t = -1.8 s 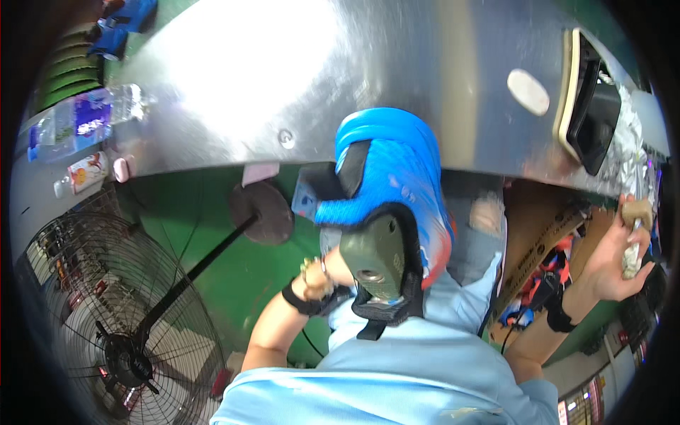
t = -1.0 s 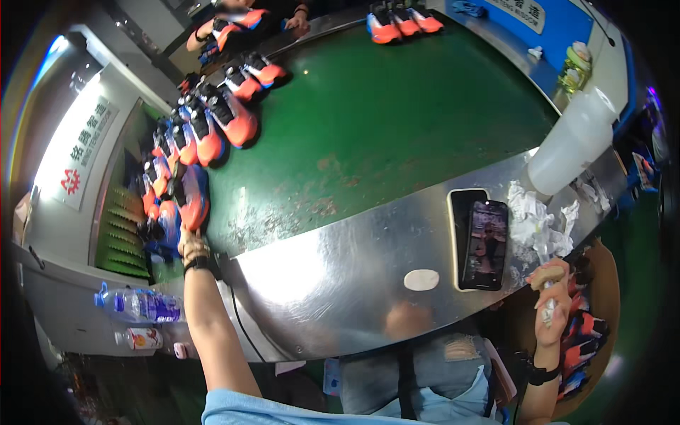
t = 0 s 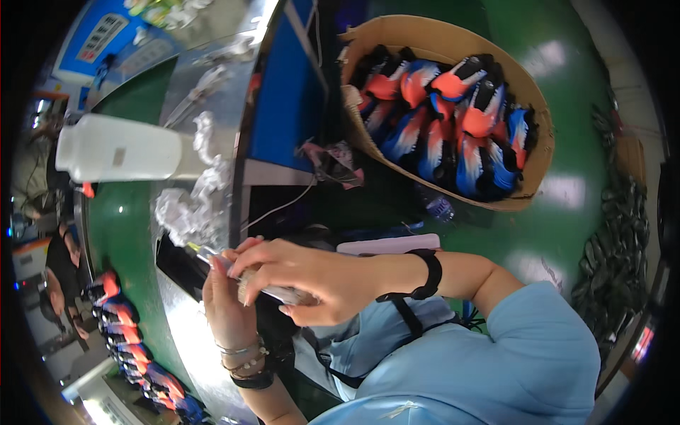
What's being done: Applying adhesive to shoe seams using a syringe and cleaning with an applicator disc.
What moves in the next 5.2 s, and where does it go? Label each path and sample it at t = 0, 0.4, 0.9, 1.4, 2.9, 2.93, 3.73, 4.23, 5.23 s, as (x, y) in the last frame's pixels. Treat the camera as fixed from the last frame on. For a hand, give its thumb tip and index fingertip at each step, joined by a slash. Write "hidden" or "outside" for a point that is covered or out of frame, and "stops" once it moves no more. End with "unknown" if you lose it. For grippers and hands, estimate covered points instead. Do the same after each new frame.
coral and blue sneaker with black dial: (483, 109) (483, 109) (485, 112) (478, 104) (166, 390) (166, 390) (196, 358) (204, 375) (190, 356)
coral and blue sneaker with black dial: (460, 79) (459, 77) (460, 84) (472, 70) (177, 410) stops
adhesive syringe with taped grip: (246, 280) (212, 291) (172, 269) (162, 271) (191, 395) (184, 388) (200, 264) (208, 251) (202, 261)
left hand: (208, 260)/(240, 254) (183, 274)/(206, 273) (144, 251)/(156, 253) (149, 264)/(148, 250) (164, 402)/(170, 369) (160, 395)/(164, 365) (203, 379)/(181, 358) (214, 389)/(202, 384) (190, 377)/(173, 361)
right hand: (290, 307)/(252, 302) (467, 82)/(470, 77) (480, 82)/(485, 70) (503, 78)/(507, 77) (249, 403)/(210, 402) (246, 401)/(203, 399) (215, 312)/(198, 232) (218, 303)/(200, 239) (204, 292)/(198, 255)

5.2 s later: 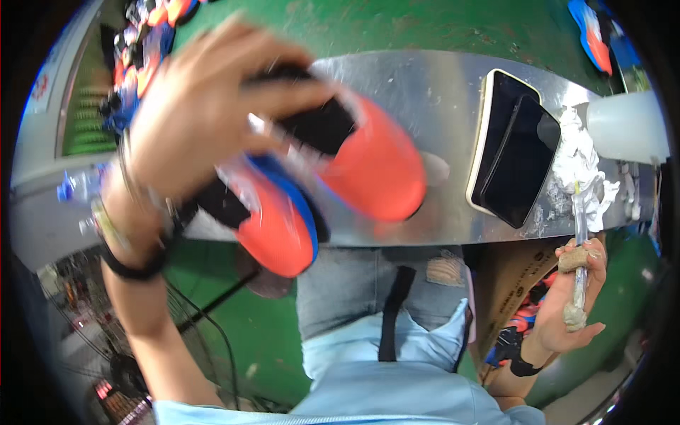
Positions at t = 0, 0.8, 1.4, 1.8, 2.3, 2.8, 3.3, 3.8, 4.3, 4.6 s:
coral and blue sneaker with black dial: (253, 212) (253, 212) (207, 218) (247, 226) (241, 219) (245, 214) (247, 219) (250, 225) (262, 233) (266, 235)
adhesive syringe with taped grip: (580, 250) (577, 250) (581, 247) (577, 271) (418, 278) (422, 286) (398, 307) (424, 336) (437, 362) (417, 367)
left hand: (273, 144)/(312, 92) (228, 234)/(247, 161) (205, 227)/(205, 221) (251, 251)/(254, 249) (260, 254)/(265, 246) (262, 247)/(264, 246) (255, 247)/(253, 241) (251, 249)/(246, 235) (255, 257)/(249, 226) (251, 252)/(243, 224)
right hand: (599, 335)/(589, 253) (593, 326)/(591, 251) (597, 305)/(595, 240) (584, 413)/(602, 298) (438, 319)/(477, 298) (442, 231)/(463, 258) (398, 285)/(446, 314) (417, 359)/(458, 359) outside outside

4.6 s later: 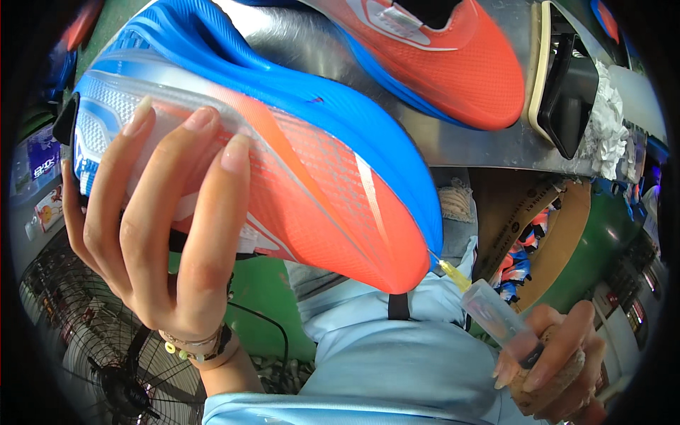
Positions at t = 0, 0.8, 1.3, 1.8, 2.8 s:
coral and blue sneaker with black dial: (266, 154) (223, 168) (228, 149) (230, 150) (233, 158)
white oval applicator disc: (510, 73) (510, 73) (510, 73) (488, 83) (357, 152)
left hand: (232, 197)/(213, 140) (216, 207)/(243, 190) (219, 195)/(233, 178) (252, 186)/(275, 168) (268, 190)/(297, 214)
right hand: (546, 410)/(535, 406) (623, 143)/(624, 110) (537, 105)/(537, 74) (512, 77)/(512, 54) (410, 171)/(370, 101)

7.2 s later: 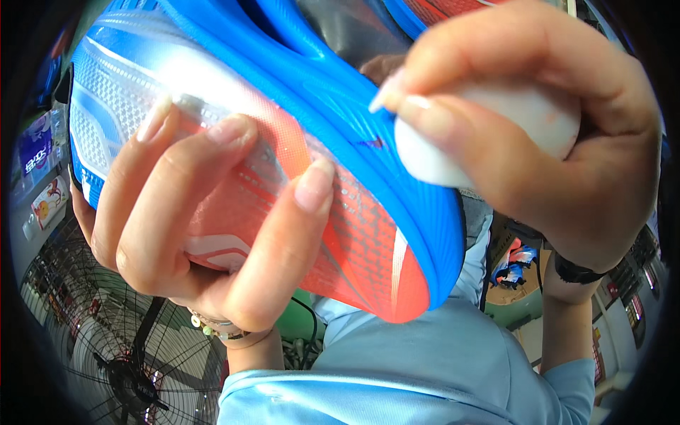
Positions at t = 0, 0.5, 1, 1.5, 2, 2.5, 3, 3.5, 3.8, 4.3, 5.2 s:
coral and blue sneaker with black dial: (276, 149) (270, 159) (286, 144) (310, 108) (301, 122) (311, 123) (301, 124) (317, 103) (317, 118) (335, 113) (339, 113)
white oval applicator disc: hidden hidden (510, 149) (534, 110) (540, 135) (539, 115) (508, 79) (513, 56) (502, 81) (531, 78) hidden
left hand: (287, 161)/(294, 170) (297, 179)/(285, 179) (295, 165)/(315, 156) (343, 142)/(368, 120) (325, 154)/(345, 124) (318, 152)/(340, 123) (309, 149)/(328, 123) (340, 140)/(369, 122) (347, 142)/(384, 126) (336, 139)/(355, 113) (354, 136)/(380, 102)

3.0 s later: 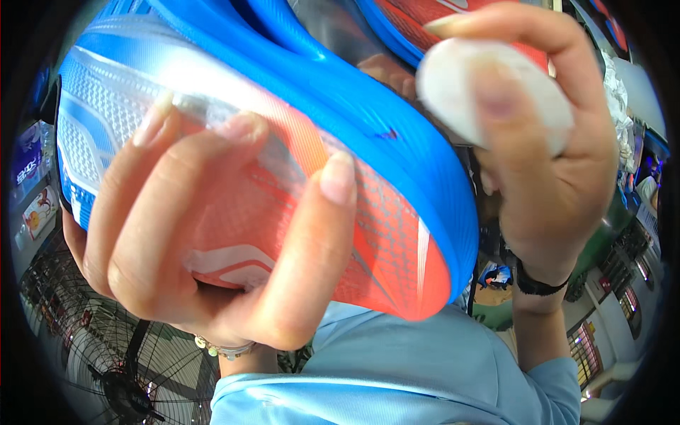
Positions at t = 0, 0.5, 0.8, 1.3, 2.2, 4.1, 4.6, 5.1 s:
coral and blue sneaker with black dial: (282, 149) (296, 129) (297, 147) (316, 137) (319, 140) (328, 165) (301, 173) (332, 149)
white oval applicator disc: (495, 98) (501, 75) (488, 102) (518, 98) hidden hidden hidden hidden
left hand: (290, 172)/(308, 150) (321, 164)/(348, 153) (328, 167)/(363, 158) (318, 161)/(335, 139) (336, 159)/(359, 132) (385, 172)/(398, 108) (372, 158)/(394, 100) (398, 165)/(406, 86)
right hand: (468, 75)/(462, 43) (506, 93)/(494, 41) (495, 95)/(481, 31) (493, 117)/(473, 49) unknown

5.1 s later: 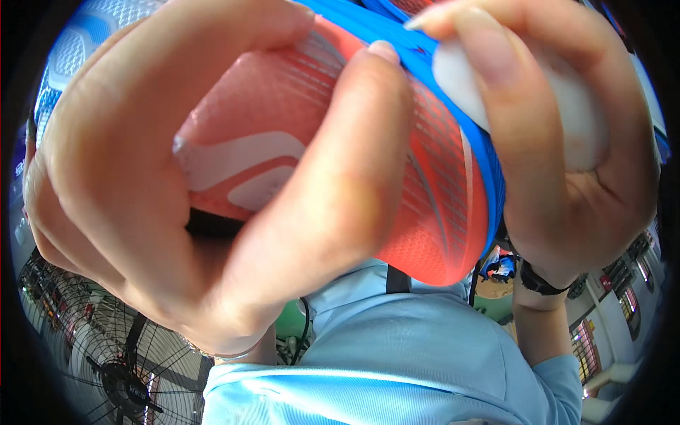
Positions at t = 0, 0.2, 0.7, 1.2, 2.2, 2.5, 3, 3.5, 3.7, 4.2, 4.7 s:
coral and blue sneaker with black dial: (292, 106) (297, 107) (299, 102) (300, 99) (267, 114) (300, 76) (335, 70) (238, 77) (210, 31) outside outside
white oval applicator disc: hidden hidden hidden hidden (545, 135) (554, 109) (533, 84) (628, 162) (616, 171) (609, 184) hidden
left hand: (372, 126)/(366, 31) (364, 119)/(359, 31) (335, 114)/(360, 42) (309, 119)/(347, 49) (300, 153)/(321, 67) (331, 104)/(353, 42) (347, 94)/(372, 46) (239, 132)/(255, 94) (189, 73)/outside unknown

